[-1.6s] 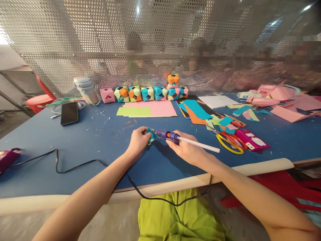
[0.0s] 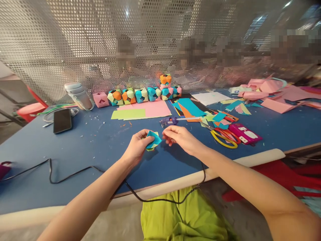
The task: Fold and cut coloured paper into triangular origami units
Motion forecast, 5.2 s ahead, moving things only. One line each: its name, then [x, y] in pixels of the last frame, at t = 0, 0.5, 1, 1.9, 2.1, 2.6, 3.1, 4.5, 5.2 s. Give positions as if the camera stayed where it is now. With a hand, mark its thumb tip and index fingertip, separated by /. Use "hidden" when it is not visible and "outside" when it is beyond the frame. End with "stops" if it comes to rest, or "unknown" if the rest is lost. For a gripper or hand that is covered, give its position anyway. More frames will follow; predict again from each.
purple hot glue gun: [170, 122] [170, 122] [170, 122] [170, 122] [171, 125] [131, 123] [95, 123] [102, 121] [102, 121]
blue and green folded paper unit: [154, 139] [156, 143] [157, 142] [144, 134] [141, 131] [94, 126] outside [136, 181] [188, 139]
left hand: [157, 138]/[154, 137] [158, 140]/[155, 139] [157, 141]/[156, 140] [147, 130]/[145, 131] [142, 128]/[141, 129] [98, 118]/[97, 119] [77, 237]/[76, 236] [140, 169]/[133, 165] [192, 137]/[191, 134]
right hand: [163, 133]/[164, 136] [156, 137]/[159, 140] [159, 135]/[164, 143] [180, 132]/[183, 129] [174, 131]/[174, 131] [135, 131]/[136, 133] [89, 125]/[93, 123] [187, 146]/[185, 147] [188, 137]/[189, 137]

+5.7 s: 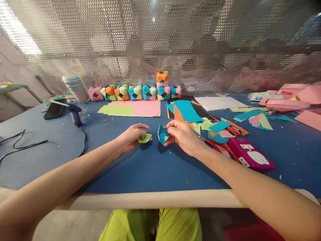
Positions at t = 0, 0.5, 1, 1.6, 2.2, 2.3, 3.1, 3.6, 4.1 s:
blue and green folded paper unit: [163, 135] [163, 133] [158, 132] [163, 124] [158, 118] [157, 119] [155, 121] [155, 122] [151, 121]
light green folded paper unit: [145, 139] [143, 133] [147, 132] [147, 128] [143, 121] [143, 122] [145, 124] [146, 125] [142, 124]
left hand: [150, 136]/[149, 128] [146, 131]/[145, 128] [147, 133]/[147, 128] [151, 131]/[150, 125] [145, 126]/[145, 119] [145, 127]/[145, 119] [147, 129]/[149, 117] [149, 130]/[151, 120] [148, 128]/[147, 121]
right hand: [165, 130]/[168, 129] [161, 131]/[164, 129] [167, 130]/[163, 132] [167, 126]/[165, 123] [166, 130]/[160, 122] [165, 131]/[159, 123] [163, 132]/[157, 126] [163, 134]/[154, 128] [160, 135]/[156, 122]

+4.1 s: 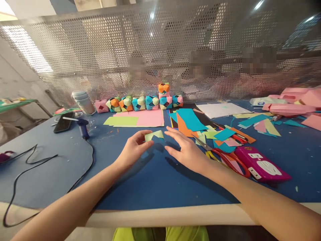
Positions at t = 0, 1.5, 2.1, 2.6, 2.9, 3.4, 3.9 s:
blue and green folded paper unit: [157, 135] [146, 110] stops
light green folded paper unit: [149, 137] [143, 111] stops
left hand: [154, 141]/[153, 133] [182, 122]/[184, 119] [180, 121]/[179, 120] [181, 120]/[180, 119] [182, 121]/[182, 120] [188, 133]/[189, 132] [193, 179]/[200, 177]
right hand: [167, 147]/[162, 134] [166, 162]/[157, 149] [139, 200]/[130, 165] [182, 163]/[174, 152] [209, 160]/[206, 156] [203, 150]/[203, 148] [214, 130]/[219, 132]

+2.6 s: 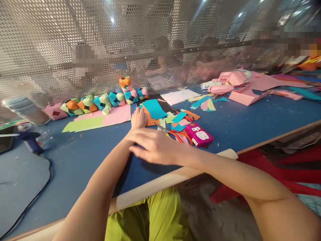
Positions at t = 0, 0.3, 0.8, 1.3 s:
left hand: [144, 114]/[145, 113] [146, 114]/[147, 113] [149, 125]/[151, 123] [149, 162]/[155, 158]
right hand: [132, 152]/[127, 145] [165, 143]/[164, 140] [162, 136]/[163, 134] [171, 117]/[175, 117]

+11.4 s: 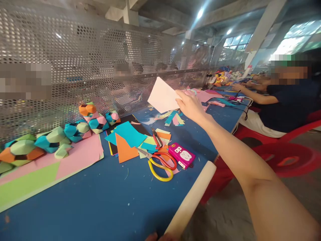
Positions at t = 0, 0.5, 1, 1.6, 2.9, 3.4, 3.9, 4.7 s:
stack of white paper: [164, 96] [173, 95] [177, 102] [185, 98] stops
red and yellow scissors: [159, 162] [159, 162] [159, 162] [159, 162] [161, 172] stops
red and black pen: [157, 139] [157, 139] [157, 139] [157, 139] [159, 150] [155, 152] stops
turquoise paper sheet: [130, 134] [130, 134] [130, 134] [130, 134] [131, 142] [130, 139] [130, 139] [123, 137]
orange paper sheet: [125, 150] [125, 150] [125, 150] [125, 150] [123, 151] [123, 148] [123, 148] [115, 148]
right hand: [178, 100]/[175, 94] [186, 103]/[184, 95] [188, 111]/[189, 104] [197, 110]/[197, 103] [194, 111]/[194, 106] stops

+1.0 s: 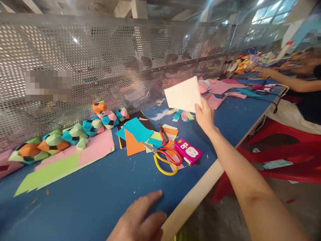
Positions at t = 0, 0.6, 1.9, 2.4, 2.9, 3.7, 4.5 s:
stack of white paper: [184, 95] [193, 91] [189, 93] [191, 93] [190, 94] [191, 93] [187, 97]
red and yellow scissors: [165, 157] [165, 157] [165, 165] stops
red and black pen: [164, 135] [164, 135] [165, 145] [161, 146] stops
turquoise paper sheet: [138, 130] [138, 130] [137, 136] [136, 134] [136, 134] [130, 132] [130, 135]
orange paper sheet: [133, 145] [133, 145] [129, 145] [128, 142] [128, 142] [123, 142] [122, 144]
left hand: [155, 226]/[166, 211] [168, 139]/[162, 133] [160, 150]/[159, 152] [165, 135]/[166, 133] [156, 132]/[154, 131] [153, 131]/[151, 128] [153, 128]/[151, 126]
right hand: [196, 105]/[198, 97] [206, 103]/[207, 96] [203, 105]/[203, 99] [204, 105]/[204, 99] [204, 105]/[204, 100] [205, 104]/[205, 100] [200, 107]/[197, 106]

